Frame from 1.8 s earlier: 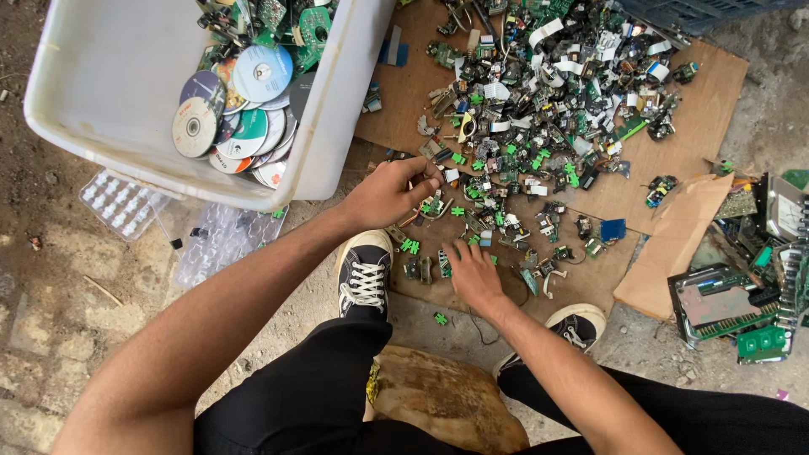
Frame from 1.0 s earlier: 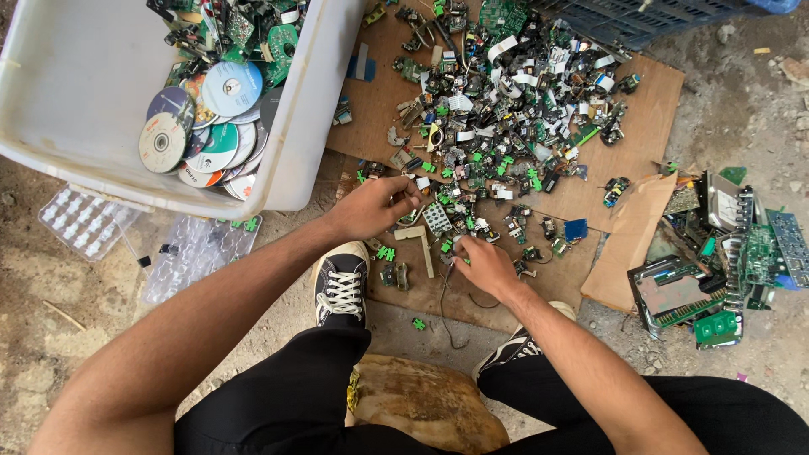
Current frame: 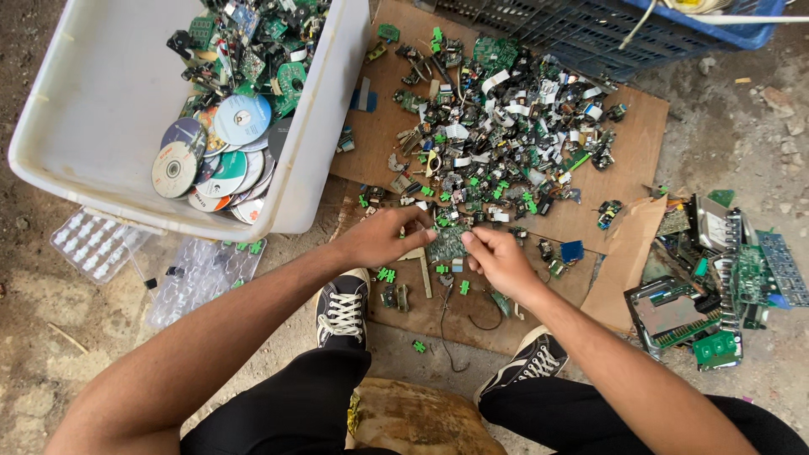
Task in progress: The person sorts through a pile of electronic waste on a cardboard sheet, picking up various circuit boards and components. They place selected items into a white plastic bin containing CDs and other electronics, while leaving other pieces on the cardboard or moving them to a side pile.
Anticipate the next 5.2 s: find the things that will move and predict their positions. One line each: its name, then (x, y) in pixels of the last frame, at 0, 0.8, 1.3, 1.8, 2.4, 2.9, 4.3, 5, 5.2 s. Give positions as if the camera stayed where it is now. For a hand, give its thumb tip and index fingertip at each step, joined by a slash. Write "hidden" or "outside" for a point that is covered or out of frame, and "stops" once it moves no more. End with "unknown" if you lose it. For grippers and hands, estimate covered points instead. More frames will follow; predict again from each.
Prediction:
green rectangular circuit board: (449, 244) (416, 136) outside hidden hidden hidden hidden hidden hidden
left hand: (437, 232)/(431, 231) (392, 140)/(393, 158) (279, 3)/outside (420, 234)/(425, 231) (403, 222)/(405, 221) (403, 220)/(406, 220) (478, 236)/(461, 254) (473, 211)/(468, 226) (467, 212)/(460, 229)
right hand: (467, 236)/(469, 261) (522, 273)/(503, 262) (512, 267)/(497, 263) (508, 273)/(500, 261) (427, 265)/(427, 248) (402, 248)/(407, 231) (537, 243)/(526, 248) (695, 22)/outside (635, 93)/(623, 79)

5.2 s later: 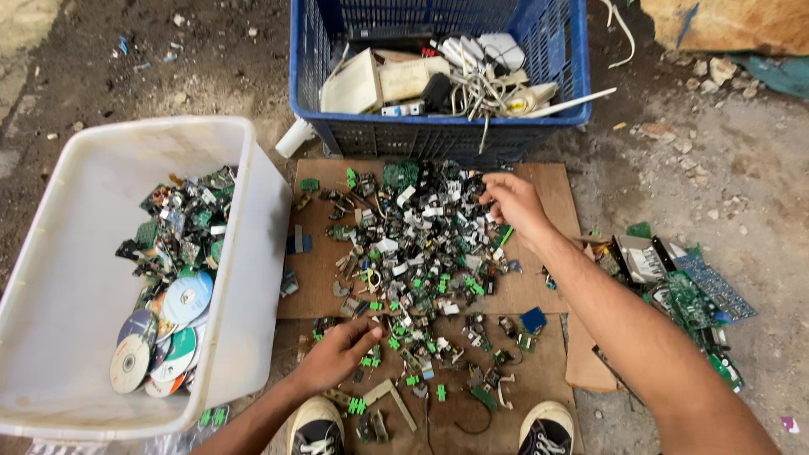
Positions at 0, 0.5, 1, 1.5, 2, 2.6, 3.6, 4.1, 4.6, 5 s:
small silver and black component: hidden hidden (392, 289) (400, 312) (371, 342) (236, 266) hidden hidden hidden hidden
small green circuit board with metal connector: hidden hidden hidden hidden hidden hidden hidden hidden (417, 299) (386, 356)
left hand: (381, 333)/(383, 348) (377, 352)/(378, 355) (373, 357)/(376, 359) (383, 342)/(382, 339) (378, 355)/(370, 368) (250, 278)/(254, 290) (335, 366)/(341, 363) (339, 361)/(344, 360) (344, 361)/(347, 358) (369, 363)/(376, 356)
right hand: (492, 188)/(482, 180) (443, 328)/(446, 320) (386, 304)/(395, 278) (404, 329)/(402, 296) (407, 384)/(404, 325) (437, 369)/(425, 336) (456, 357)/(452, 348) (419, 304)/(407, 285) (419, 317)/(425, 305) (393, 351)/(405, 342)

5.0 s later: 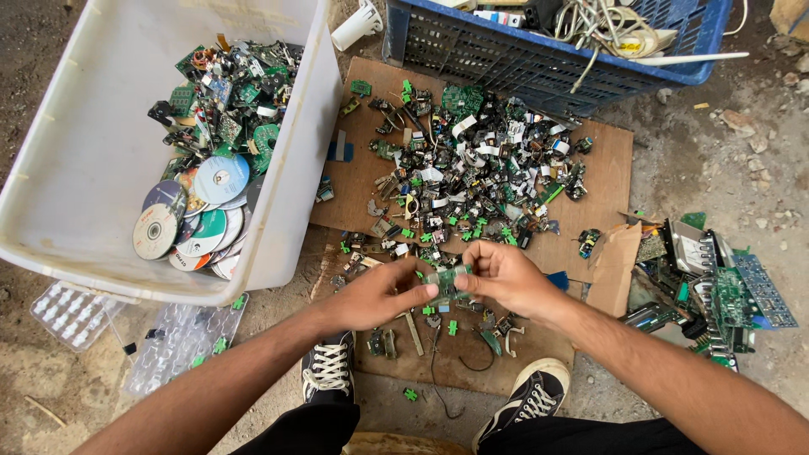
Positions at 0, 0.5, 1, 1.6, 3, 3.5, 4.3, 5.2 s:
small green circuit board with metal connector: (446, 282) (426, 270) (291, 94) hidden hidden hidden hidden hidden
L-shaped green and beige circuit board: (410, 321) (410, 321) (410, 321) (410, 321) (429, 300) (448, 312) (323, 152) hidden
left hand: (434, 284)/(434, 279) (413, 271)/(401, 297) (276, 101)/(295, 120) (345, 211)/(353, 231) (406, 284)/(409, 284) (438, 328)/(427, 322) (315, 158)/(311, 191) (336, 182)/(344, 183)
right hand: (453, 279)/(463, 273) (496, 297)/(485, 287) (486, 285)/(475, 277) (480, 300)/(470, 290) (442, 325)/(436, 328) (473, 339)/(461, 347) (484, 299)/(466, 294) (464, 332)/(456, 323)

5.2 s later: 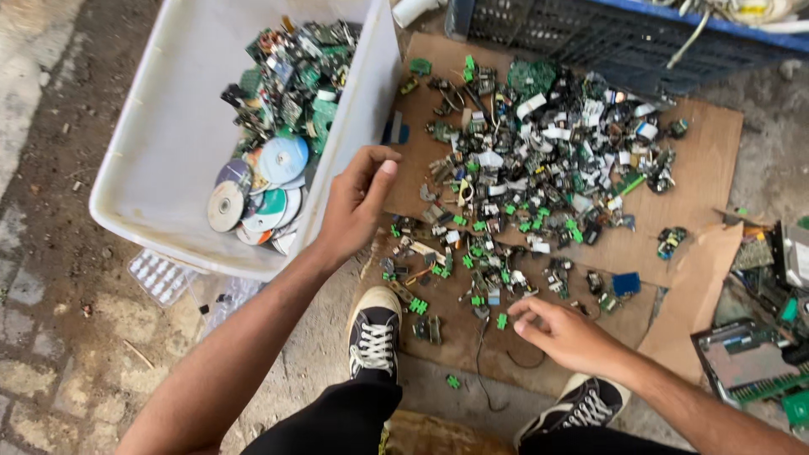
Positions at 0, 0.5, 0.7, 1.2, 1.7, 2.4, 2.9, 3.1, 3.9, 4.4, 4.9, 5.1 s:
small dark optical pickup component: (421, 327) (421, 327) (421, 327) (450, 317) (480, 280) (426, 223) (336, 111) (309, 99) hidden hidden hidden hidden
narrow olive metal strip: (435, 330) (435, 330) (435, 330) (435, 330) (435, 330) (435, 330) (435, 330) (435, 330) (435, 330) (445, 315) (478, 269) (499, 247)
left hand: (391, 164)/(399, 165) (444, 248)/(445, 249) (444, 250)/(448, 252) (444, 254)/(450, 253) (469, 285)/(471, 289) (426, 229)/(426, 233) (337, 121)/(336, 137) (301, 91)/(290, 84) (440, 267)/(442, 266) (438, 273)/(441, 268) (469, 276)/(456, 281) (482, 265)/(483, 240)
right hand: (517, 327)/(508, 317) (466, 375)/(464, 350) (426, 345)/(422, 318) (440, 326)/(448, 309) (493, 283)/(482, 260) (560, 364)/(541, 326) (511, 296)/(494, 275) (497, 289)/(479, 268) (482, 355)/(480, 343) (451, 327)/(456, 316) (475, 289)/(473, 272) (501, 260)/(495, 257)

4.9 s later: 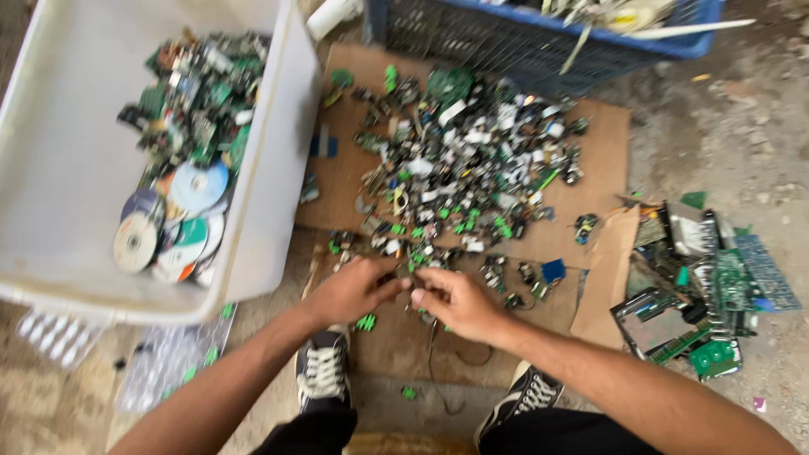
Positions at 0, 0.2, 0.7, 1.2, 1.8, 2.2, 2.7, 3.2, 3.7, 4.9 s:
narrow olive metal strip: (413, 278) (428, 254) (583, 14) hidden hidden hidden hidden hidden hidden hidden
thin grey metal bracket: hidden hidden hidden hidden hidden (358, 295) (441, 282) (469, 278) (461, 267) hidden
left hand: (407, 285)/(395, 292) (418, 273)/(417, 247) (408, 281)/(403, 287) (394, 294)/(391, 295) (349, 324)/(349, 324) (345, 313)/(348, 312) (441, 269)/(440, 264) (459, 266)/(453, 273) (450, 250)/(450, 283) (369, 290)/(359, 289)
right hand: (415, 297)/(412, 280) (437, 265)/(431, 263) (570, 44)/(564, 50) (522, 153)/(508, 136) (512, 319)/(497, 309) (510, 304)/(497, 298) (501, 282)/(487, 268) (475, 295)/(470, 268) (475, 266)/(469, 274) (486, 177)/(477, 165)

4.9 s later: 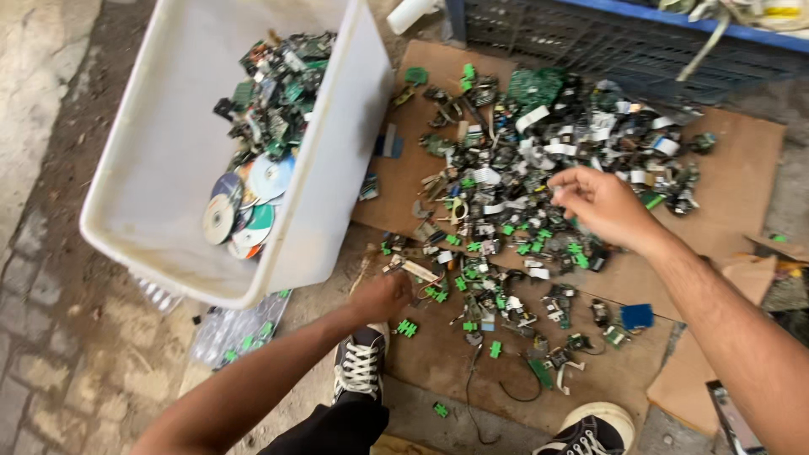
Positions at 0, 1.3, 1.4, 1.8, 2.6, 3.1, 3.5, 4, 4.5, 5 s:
laptop hard drive with teal board: hidden hidden hidden (375, 165) (375, 165) (375, 166) (379, 164) (424, 204) (466, 271) (583, 349)
left hand: (416, 297)/(407, 293) (367, 203)/(373, 180) (365, 201)/(370, 182) (366, 200)/(368, 195) (353, 239)/(358, 225) (288, 218)/(327, 199) (269, 209)/(313, 187) (299, 216)/(326, 194) (442, 282)/(448, 266) (507, 340)/(512, 334)
right hand: (561, 197)/(552, 181) (531, 235)/(518, 228) (531, 235)/(519, 228) (526, 238)/(515, 231) (397, 198)/(406, 203) (385, 159)/(385, 170) (391, 180)/(391, 192) (450, 210)/(444, 223) (507, 259)/(496, 289) (609, 372)/(594, 370)

